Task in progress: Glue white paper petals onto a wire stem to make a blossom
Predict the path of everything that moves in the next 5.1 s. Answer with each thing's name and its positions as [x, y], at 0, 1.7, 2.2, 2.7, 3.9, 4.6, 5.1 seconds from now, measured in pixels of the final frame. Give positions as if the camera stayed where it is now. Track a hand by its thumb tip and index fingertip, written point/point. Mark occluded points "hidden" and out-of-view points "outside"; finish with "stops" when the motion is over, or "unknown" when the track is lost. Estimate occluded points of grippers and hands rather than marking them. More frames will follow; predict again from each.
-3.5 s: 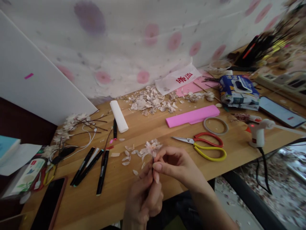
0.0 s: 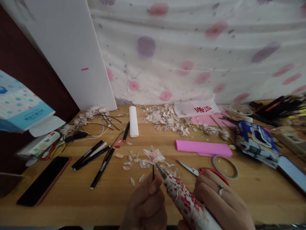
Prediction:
white paper blossom on wire stem: [153, 157] [136, 140] [113, 145] [116, 145] [99, 151] [87, 154] [113, 139]
white and red hot glue gun: [190, 204] hidden [293, 192] [285, 191] stops
left hand: [156, 181]/[155, 192] [137, 158]/[138, 159] [118, 165]/[116, 163] [119, 164]/[117, 162] [101, 172]/[95, 170] [88, 175]/[82, 175] [112, 158]/[109, 159]

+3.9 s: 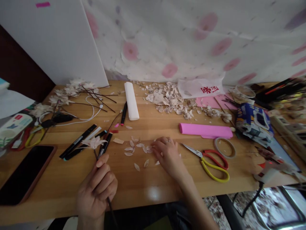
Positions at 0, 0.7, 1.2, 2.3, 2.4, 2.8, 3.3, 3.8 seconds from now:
white paper blossom on wire stem: [94, 143] [78, 147] [114, 128] [213, 148] [213, 148] [215, 149] [209, 149] [204, 148]
white paper petal: hidden hidden [167, 135] [222, 154] [223, 154] [223, 153] [219, 153] [211, 151]
left hand: [102, 169]/[93, 167] [85, 175]/[75, 174] [117, 155]/[113, 159] [194, 174]/[229, 195] [192, 172]/[228, 192] [193, 173]/[234, 197] [189, 169]/[222, 193] [189, 169]/[219, 185]
right hand: [153, 147]/[150, 147] [155, 142]/[155, 142] [164, 135]/[163, 129] [226, 155]/[246, 158] [223, 154]/[245, 157] [224, 154]/[239, 156] [220, 154]/[242, 153] [212, 153]/[238, 147]

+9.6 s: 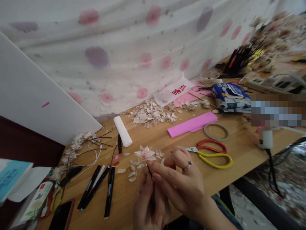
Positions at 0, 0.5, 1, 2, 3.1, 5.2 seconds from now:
white paper blossom on wire stem: [145, 155] [144, 152] [144, 153] [140, 162] [130, 162] [171, 153]
right hand: [160, 170]/[149, 163] [159, 168]/[148, 161] [159, 169]/[149, 163] [162, 176]/[149, 170] [162, 166]/[156, 175] [181, 166]/[180, 163]

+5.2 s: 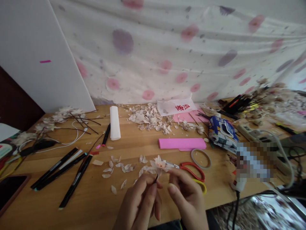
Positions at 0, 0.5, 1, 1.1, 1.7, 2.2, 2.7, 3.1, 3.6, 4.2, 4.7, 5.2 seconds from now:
white paper blossom on wire stem: [160, 165] [167, 186] [164, 193] [157, 181] [151, 168] [148, 159] [130, 155] [128, 157] [144, 172] [126, 165] [126, 164] [130, 164]
right hand: [167, 182]/[165, 178] [163, 197]/[160, 208] [158, 216]/[158, 220] [155, 218]/[155, 212] [174, 178]/[171, 192] [195, 181]/[190, 179] [193, 175]/[184, 180] [161, 178]/[160, 171] [151, 193]/[143, 181] [155, 191]/[153, 172] [146, 196]/[147, 188] [139, 203]/[140, 185]

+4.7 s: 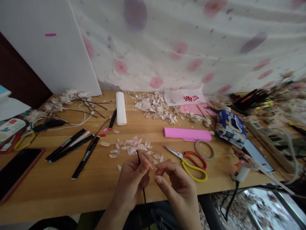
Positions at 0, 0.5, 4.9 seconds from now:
white paper blossom on wire stem: [136, 145] [140, 145] [150, 170]
left hand: [149, 157]/[145, 171] [152, 162]/[155, 172] [144, 166]/[151, 176]
right hand: [154, 174]/[156, 167] [150, 179]/[151, 163] unknown

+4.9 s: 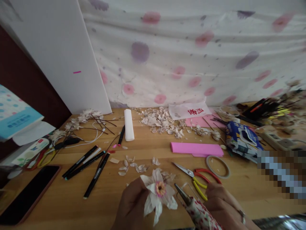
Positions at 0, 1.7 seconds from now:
white paper blossom on wire stem: [159, 190] [156, 162]
left hand: [152, 186]/[160, 197] [156, 182]/[157, 183]

